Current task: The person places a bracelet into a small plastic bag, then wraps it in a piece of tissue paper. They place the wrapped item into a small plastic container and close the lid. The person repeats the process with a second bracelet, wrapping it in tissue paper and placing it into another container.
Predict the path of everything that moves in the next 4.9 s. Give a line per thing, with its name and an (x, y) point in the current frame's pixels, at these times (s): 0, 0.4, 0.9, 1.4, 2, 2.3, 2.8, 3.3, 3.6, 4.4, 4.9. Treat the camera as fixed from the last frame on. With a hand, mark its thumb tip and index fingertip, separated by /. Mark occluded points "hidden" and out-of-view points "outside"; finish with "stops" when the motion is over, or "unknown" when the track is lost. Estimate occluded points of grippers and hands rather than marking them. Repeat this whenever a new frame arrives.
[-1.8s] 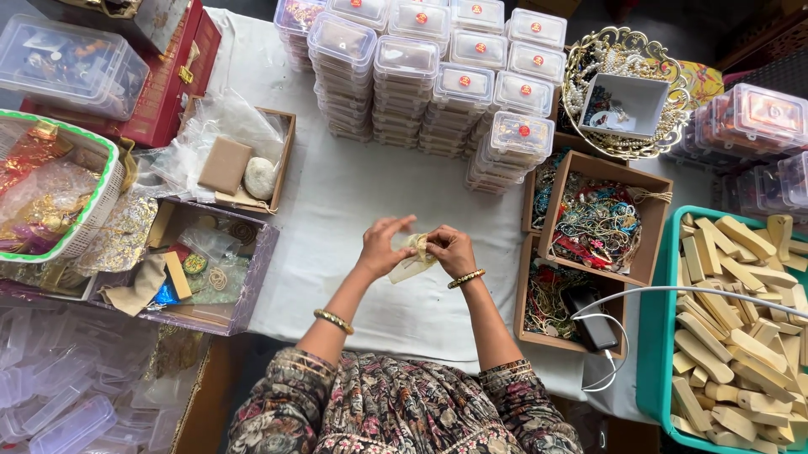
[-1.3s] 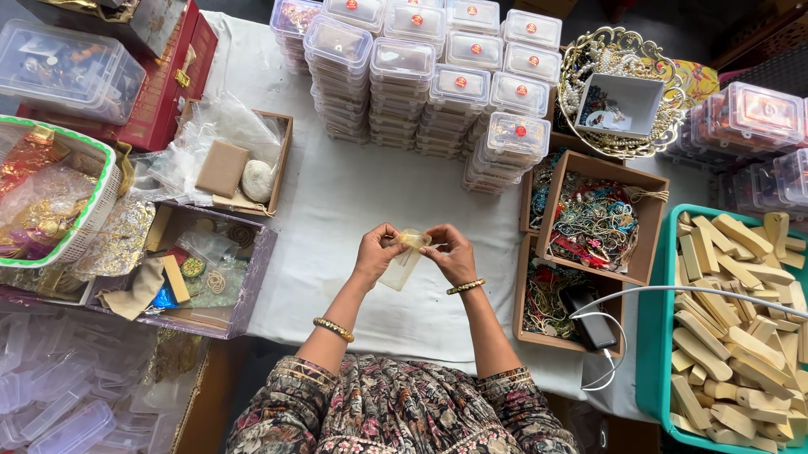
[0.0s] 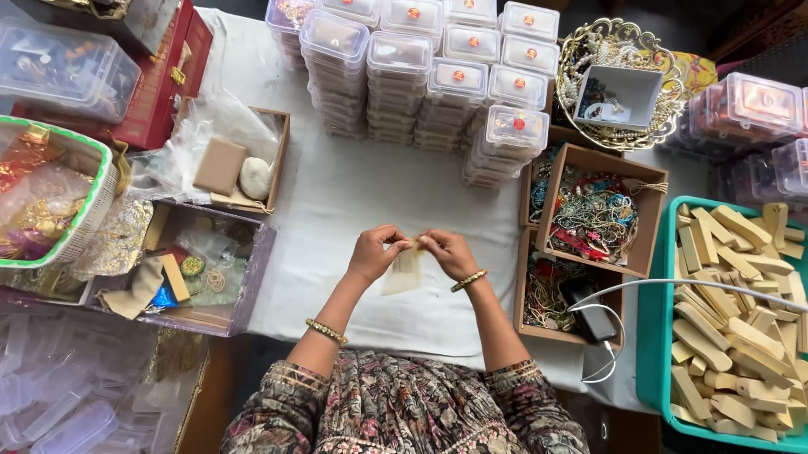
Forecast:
small sheer gold pouch: (404, 266) (399, 272) (395, 266) (409, 266) (408, 267) (408, 269) (407, 270) (408, 271) (410, 269) (419, 244) (417, 241)
left hand: (411, 242)/(403, 242) (407, 242)/(402, 246) (383, 239)/(381, 237) (400, 269)/(396, 257) (396, 260)/(392, 256) (399, 269)/(394, 263) (395, 266)/(391, 266) (396, 265)/(391, 265) (409, 264)/(404, 267) (425, 232)/(418, 234) (412, 248)/(412, 221)
right hand: (422, 239)/(418, 240) (409, 257)/(408, 252) (411, 258)/(410, 257) (416, 255)/(417, 260) (419, 265)/(419, 260) (418, 266)/(417, 264) (419, 263)/(417, 264) (420, 260)/(420, 259) (422, 262)/(422, 258) (423, 239)/(424, 235) (424, 234)/(423, 219)

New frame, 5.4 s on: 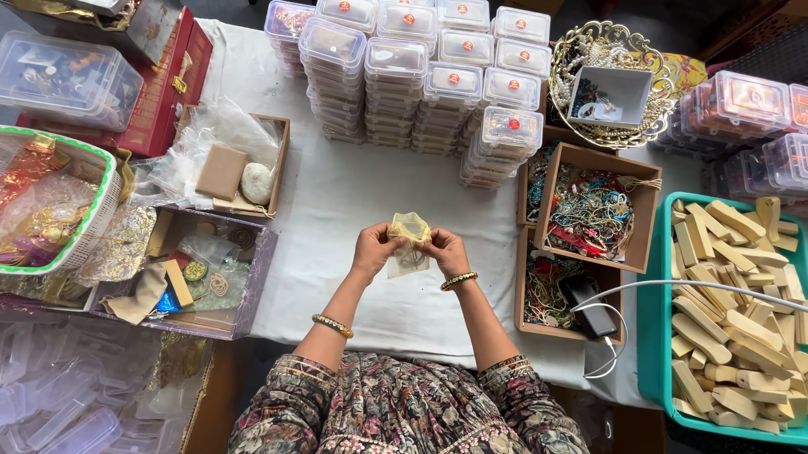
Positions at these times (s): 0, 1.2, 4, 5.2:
small sheer gold pouch: (408, 242) (410, 243) (419, 265) (402, 257)
small clear lidded plastic container: hidden hidden (112, 398) (387, 247)
left hand: (405, 238)/(405, 234) (402, 240)/(402, 233) (143, 402)/(134, 351) (373, 267)/(385, 234)
right hand: (419, 241)/(423, 241) (418, 239)/(420, 230) (423, 262)/(423, 259) (405, 257)/(407, 255)

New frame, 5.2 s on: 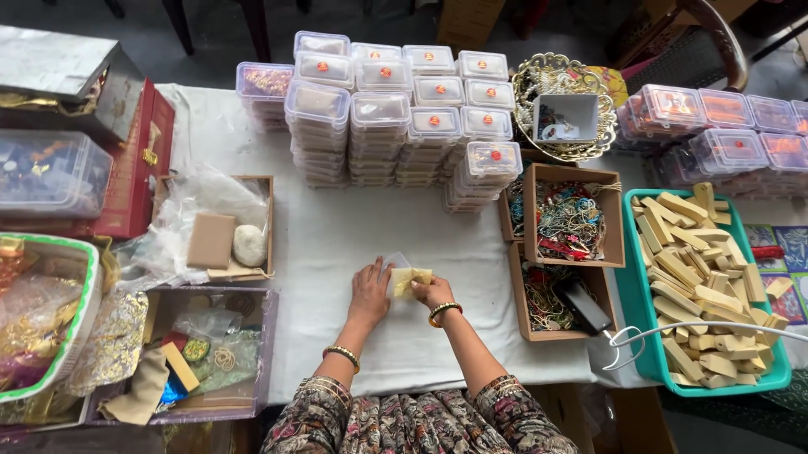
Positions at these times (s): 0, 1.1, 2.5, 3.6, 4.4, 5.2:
small sheer gold pouch: (409, 280) (432, 262) (398, 270) (405, 280) (405, 285) (402, 277)
left hand: (384, 296)/(392, 262) (381, 264)/(380, 257) (378, 262)/(373, 252) (394, 287)/(402, 265) (394, 293)/(403, 275) (388, 285)/(394, 271)
right hand: (412, 280)/(412, 277) (436, 264)/(439, 261) (410, 274)/(405, 259) (411, 269)/(414, 270) (412, 282)/(409, 271) (415, 284)/(410, 271)

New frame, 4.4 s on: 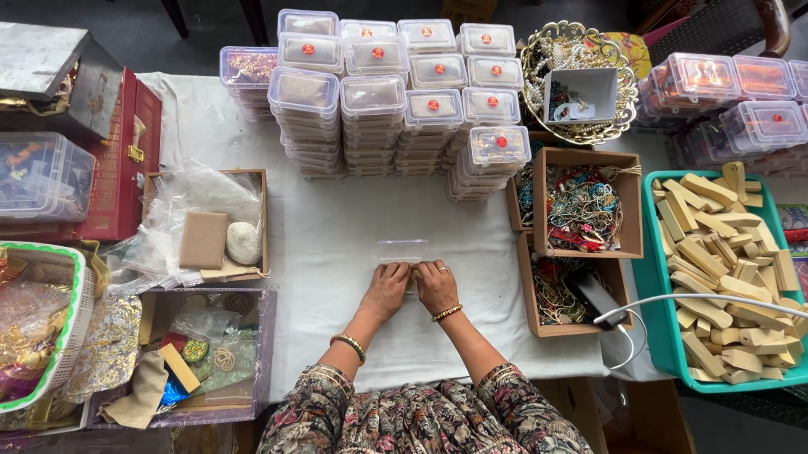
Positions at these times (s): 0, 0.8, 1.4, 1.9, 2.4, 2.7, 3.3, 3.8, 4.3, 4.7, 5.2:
left hand: (401, 286)/(409, 267) (394, 278)/(399, 264) (388, 245)/(387, 238) (390, 288)/(391, 273) (387, 286)/(400, 264) (387, 287)/(400, 264) (388, 286)/(399, 262) (394, 291)/(400, 264) (406, 297)/(405, 258) (402, 290)/(395, 254) (393, 289)/(394, 253)
right hand: (418, 274)/(414, 264) (421, 277)/(415, 263) (423, 260)/(427, 246) (411, 292)/(415, 274) (411, 290)/(411, 262) (412, 289)/(410, 263) (411, 290)/(409, 262) (409, 295)/(409, 258) (404, 292)/(410, 255) (409, 288)/(418, 249) (414, 290)/(420, 251)

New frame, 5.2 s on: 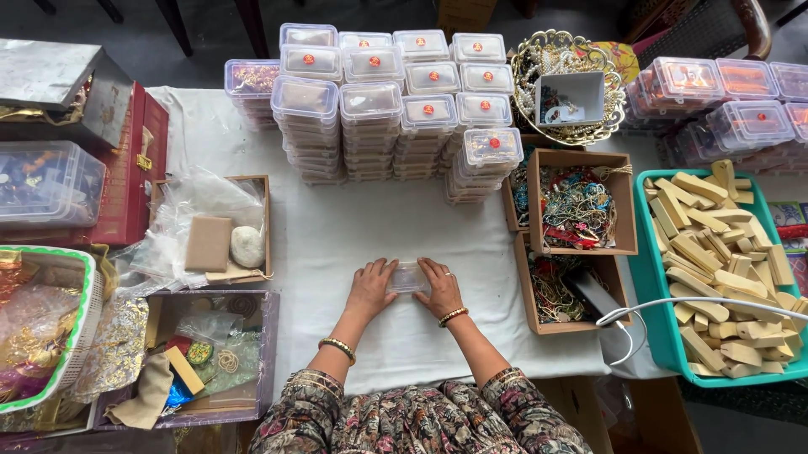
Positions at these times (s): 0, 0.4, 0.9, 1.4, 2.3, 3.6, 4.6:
small clear lidded plastic container: (407, 277) (412, 235) (510, 134) stops
thin gold string bracelet: hidden hidden hidden hidden hidden (455, 251) (407, 283)
left hand: (394, 296)/(395, 260) (408, 259)/(396, 221) (492, 158)/(493, 111) (432, 205)/(427, 169) (235, 324)/(221, 312) (426, 266)/(428, 267) (374, 257)/(384, 273)
right hand: (414, 296)/(419, 257) (457, 288)/(477, 267) (468, 291)/(480, 271) (464, 289)/(477, 270) (558, 223)/(573, 204) (470, 236)/(467, 235) (425, 291)/(422, 284)

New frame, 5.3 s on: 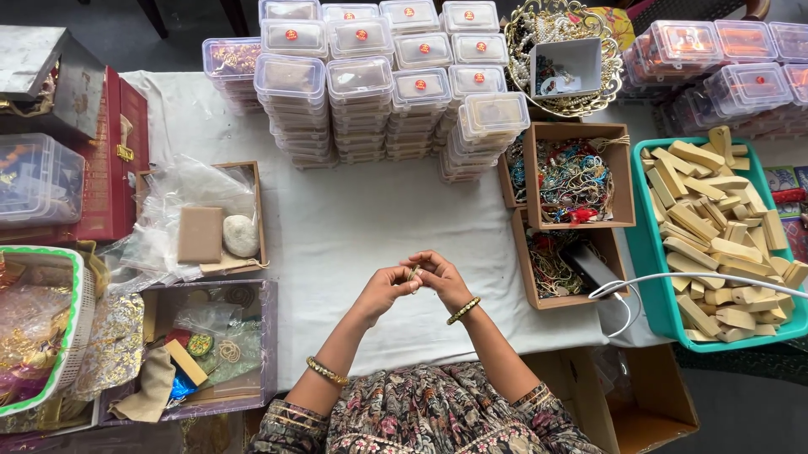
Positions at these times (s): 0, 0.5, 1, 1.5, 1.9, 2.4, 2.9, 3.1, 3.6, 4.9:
thin gold string bracelet: (414, 272) (406, 273) (398, 272) (444, 260) (441, 266) (439, 265) (436, 264) (443, 267) (437, 270) (405, 255)
small clear plastic bag: hidden hidden hidden hidden hidden (198, 178) (386, 201) (387, 254) (388, 251) (375, 254)
left hand: (417, 283)/(417, 286) (398, 274)/(395, 281) (387, 271)/(393, 273) (246, 215)/(248, 205) (231, 199)/(235, 188) (230, 185)/(231, 188) (367, 248)/(368, 249) (355, 273)/(355, 279) (422, 278)/(418, 263) (396, 272)/(395, 268)
right hand: (417, 272)/(412, 261) (415, 280)/(414, 278) (412, 266)/(405, 266) (446, 258)/(442, 255) (443, 267)/(440, 265) (440, 268)/(436, 267) (436, 267)/(434, 263) (443, 270)/(440, 268) (436, 273)/(434, 270) (411, 266)/(408, 260)

